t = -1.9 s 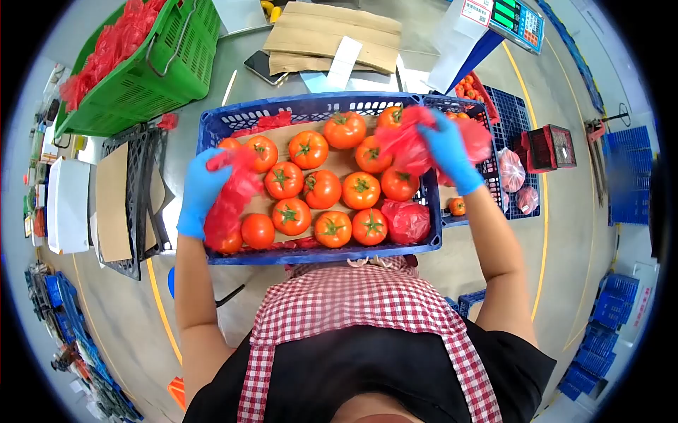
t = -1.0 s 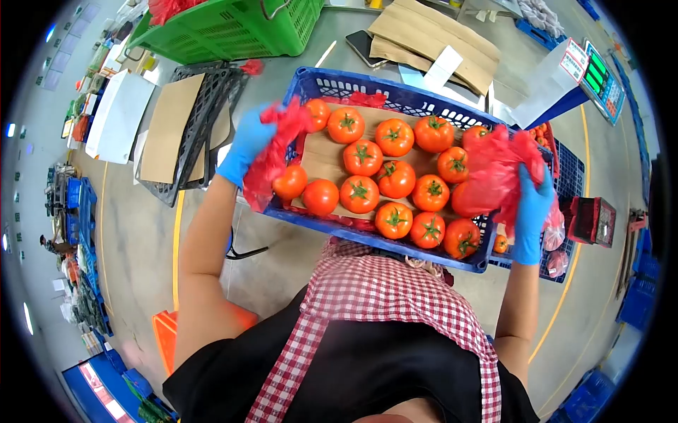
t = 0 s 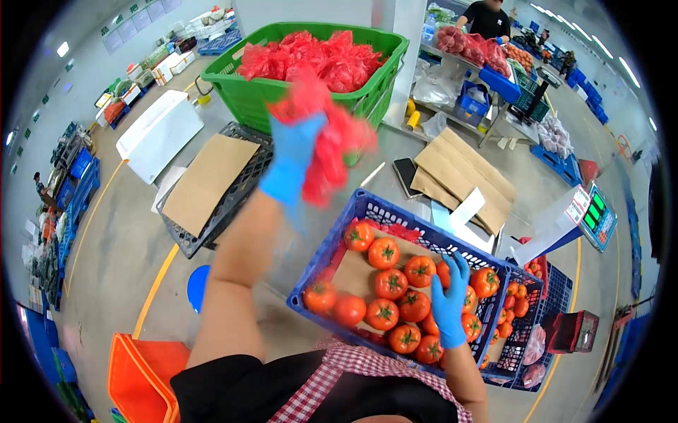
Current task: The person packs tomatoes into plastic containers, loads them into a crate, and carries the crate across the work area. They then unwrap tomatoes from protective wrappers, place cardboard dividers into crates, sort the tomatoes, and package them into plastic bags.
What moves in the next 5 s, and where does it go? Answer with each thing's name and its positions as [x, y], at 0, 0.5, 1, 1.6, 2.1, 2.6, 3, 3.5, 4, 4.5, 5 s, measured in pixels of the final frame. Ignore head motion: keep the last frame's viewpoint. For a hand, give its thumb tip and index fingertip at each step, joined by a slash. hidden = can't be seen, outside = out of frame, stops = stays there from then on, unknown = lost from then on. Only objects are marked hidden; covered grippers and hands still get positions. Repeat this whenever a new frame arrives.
bunch of red plastic wrappers: [323, 132] [326, 63] hidden hidden hidden hidden hidden hidden hidden hidden hidden
bunch of red plastic wrappers: [331, 137] [336, 63] hidden hidden hidden hidden hidden hidden hidden hidden hidden
red tomato: [414, 306] [414, 306] [410, 306] [514, 336] [504, 330] hidden hidden hidden hidden hidden hidden
red tomato: [391, 283] [391, 283] [391, 283] [392, 282] [404, 287] [426, 288] [516, 339] [523, 358] [507, 348] hidden hidden
red tomato: [381, 314] [381, 314] [381, 314] [381, 314] [381, 314] [395, 285] [524, 324] [509, 360] hidden hidden hidden
red tomato: [465, 299] [465, 299] [465, 299] [465, 299] [465, 299] [460, 295] [530, 310] [522, 339] [503, 336] hidden hidden
red tomato: [469, 327] [469, 327] [469, 327] [469, 327] [469, 327] [469, 327] [469, 327] [469, 327] [469, 327] [463, 327] [502, 327]
red tomato: [420, 271] [420, 271] [420, 271] [420, 271] [420, 271] [420, 271] [420, 271] [420, 271] [420, 271] [413, 257] [387, 230]
left hand: [323, 115]/[314, 93] [341, 107]/[341, 93] [398, 301]/[403, 265] [392, 299]/[395, 266] [408, 300]/[402, 272] [421, 301]/[422, 267] [518, 341]/[539, 307] [522, 355]/[539, 337] [433, 324]/[439, 289] [418, 291]/[424, 260] [402, 242]/[379, 218]
right hand: [437, 278]/[445, 258] [468, 324]/[471, 317] [408, 316]/[415, 290] [522, 333]/[517, 329] [517, 322]/[520, 317] [455, 304]/[469, 286] [547, 317]/[533, 297] [529, 367]/[527, 348] [512, 352]/[506, 346] [465, 341]/[464, 317] [528, 321]/[502, 311]

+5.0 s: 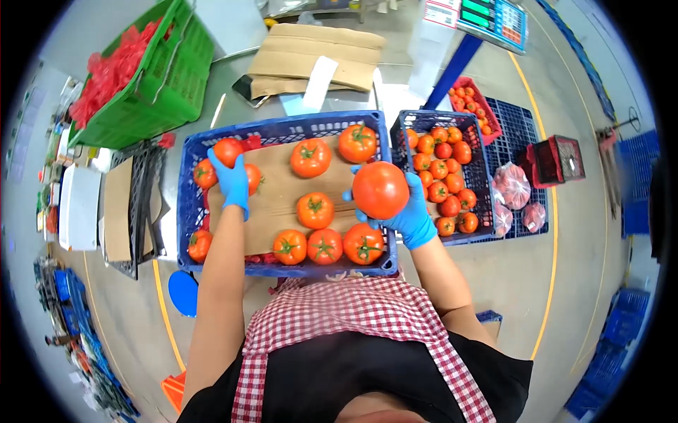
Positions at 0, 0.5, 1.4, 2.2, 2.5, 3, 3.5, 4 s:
red tomato: [380, 190] [448, 208] [461, 214] [454, 192] [449, 193] [437, 169] [423, 167] hidden
red tomato: [227, 153] [225, 151] [247, 149] [240, 150] [238, 150] [234, 153] [264, 151] [279, 149]
left hand: [242, 156]/[208, 150] [244, 151]/[211, 148] [261, 161]/[234, 141] unknown
right hand: [411, 168]/[357, 170] [448, 200]/[450, 196] [481, 228]/[464, 183] [465, 199]/[450, 181] [454, 193]/[448, 187] [433, 165]/[437, 164] [438, 191]/[439, 186] [308, 176]/[291, 154]

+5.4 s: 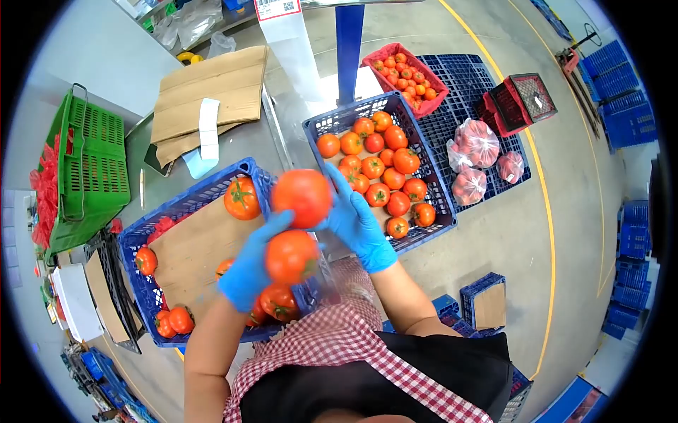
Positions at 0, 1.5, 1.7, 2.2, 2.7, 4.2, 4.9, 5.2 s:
red tomato: [301, 198] [357, 150] [357, 150] hidden hidden hidden hidden hidden
red tomato: [230, 272] [230, 272] [240, 265] [213, 273] [230, 321] [300, 306] [298, 291] [296, 290]
red tomato: [244, 198] [244, 198] [244, 198] [233, 199] [209, 293] [372, 213] [381, 235] [377, 235]
left hand: [284, 213]/[303, 218] [243, 281]/[217, 259] [249, 272]/[230, 250] [178, 266]/[209, 254] [202, 299]/[227, 283] [303, 289]/[319, 271] [285, 269]/[308, 265] [283, 267]/[305, 263]
right hand: [352, 191]/[328, 168] [347, 174]/[344, 168] [292, 198]/[289, 182] [240, 207]/[223, 200] [226, 314]/[184, 268] [376, 223]/[378, 196] [390, 239]/[385, 220] [382, 243]/[383, 229]

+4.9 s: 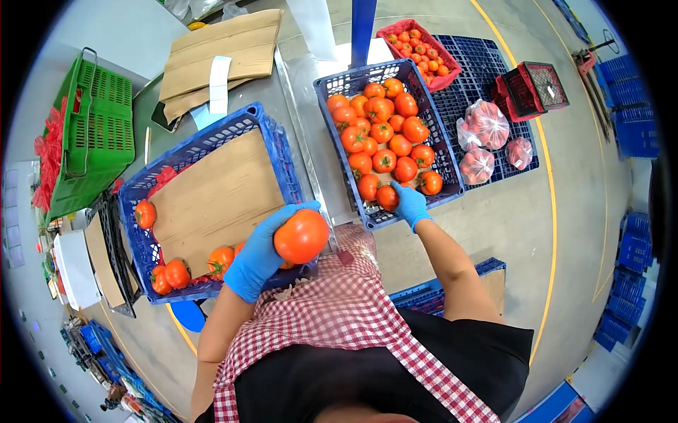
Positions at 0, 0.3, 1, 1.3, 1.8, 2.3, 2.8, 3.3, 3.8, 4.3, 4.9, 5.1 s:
red tomato: [301, 236] [299, 234] [389, 172] [392, 172] [392, 172] [392, 172] [392, 172] [392, 172] [392, 172] hidden hidden hidden
red tomato: [282, 248] [282, 248] [282, 248] [282, 248] [278, 251] [266, 252] [427, 181] stops
red tomato: [250, 257] [250, 257] [250, 257] [250, 257] [250, 257] [250, 257] [250, 257] [250, 257] [262, 257] [320, 163] [390, 141] [385, 135]
red tomato: [221, 262] [221, 262] [221, 262] [221, 262] [223, 262] [230, 262] [247, 258] [239, 259] [227, 255] [241, 206] [242, 222] [275, 207]
left hand: [289, 208]/[314, 208] [287, 206]/[311, 205] [260, 221]/[244, 190] [243, 265]/[226, 241] [233, 277]/[223, 244] [255, 277]/[240, 243] [278, 269]/[267, 232] [253, 270]/[244, 237] [209, 245]/[222, 233] [210, 195]/[246, 186] [216, 213]/[239, 207] [267, 200]/[272, 181]
right hand: [397, 203]/[393, 183] [389, 206]/[391, 191] [384, 176]/[392, 159] [407, 157]/[412, 147] [279, 268]/[250, 245] [272, 273]/[259, 239] [422, 178]/[433, 168] [290, 245]/[268, 218] [280, 264]/[246, 248] [346, 155]/[302, 150] [381, 147]/[391, 134] [334, 176]/[317, 158]

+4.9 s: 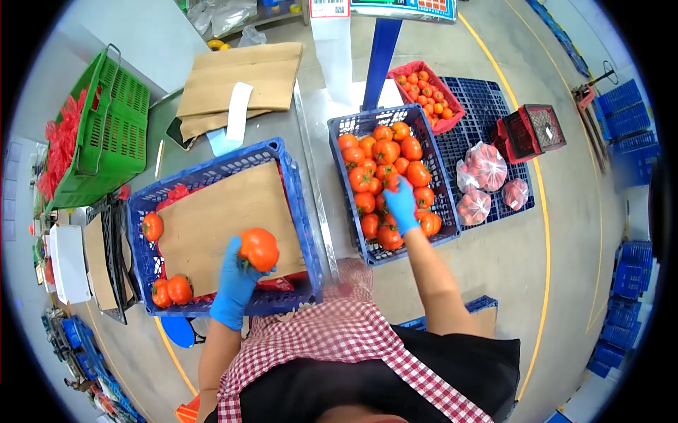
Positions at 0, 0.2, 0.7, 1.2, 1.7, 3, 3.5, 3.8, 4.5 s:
red tomato: [257, 250] [294, 241] [382, 193] [370, 138] [362, 132] hidden hidden hidden hidden
left hand: [233, 238]/[253, 235] [289, 233]/[291, 215] [239, 271]/[238, 259] [239, 284]/[233, 277] [223, 281]/[210, 267] [114, 290]/[105, 293] [115, 290]/[108, 284] [118, 290]/[110, 293] [119, 297]/[112, 293]
right hand: [386, 189]/[396, 177] [348, 217]/[332, 198] [393, 186]/[382, 182] [374, 134]/[378, 135] [384, 218]/[380, 215] [215, 268]/[209, 258] [207, 270]/[201, 260] [201, 295]/[201, 286] [199, 302]/[196, 292]

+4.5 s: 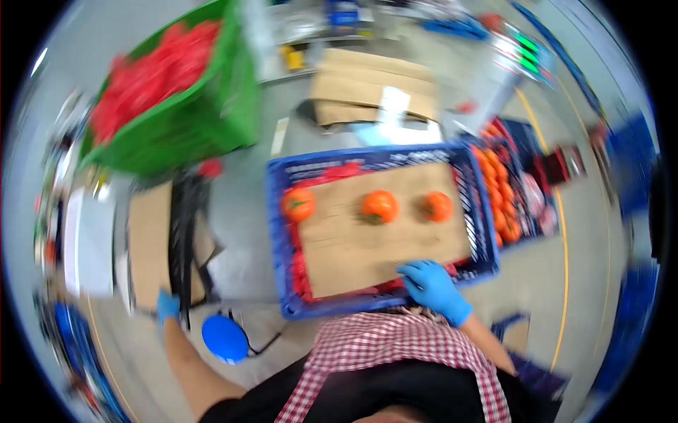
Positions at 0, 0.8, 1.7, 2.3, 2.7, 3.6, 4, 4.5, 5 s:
brown cardboard sheet: [150, 245] [114, 231] [496, 196] [493, 192] [502, 200] stops
black plastic lattice lid: [182, 241] [182, 241] [182, 241] [182, 241] [182, 241] [130, 258] [125, 248] [137, 252] [148, 247]
black plastic wide-grid lid: hidden hidden hidden hidden [196, 240] [196, 240] [195, 239] [179, 246] [224, 236]
left hand: [174, 296]/[164, 290] [170, 343]/[153, 330] [480, 262]/[472, 252] [463, 275]/[454, 265] [240, 340]/[218, 343] [132, 317]/[124, 310] [114, 309]/[108, 303] [146, 303]/[137, 298] [168, 299]/[174, 288]
right hand: [407, 282]/[402, 272] [448, 237]/[443, 217] [523, 217]/[523, 215] [520, 217]/[521, 212] [533, 221]/[536, 216] [194, 298]/[201, 293] [176, 267]/[178, 267] [150, 255]/[151, 253] [249, 275]/[243, 264]

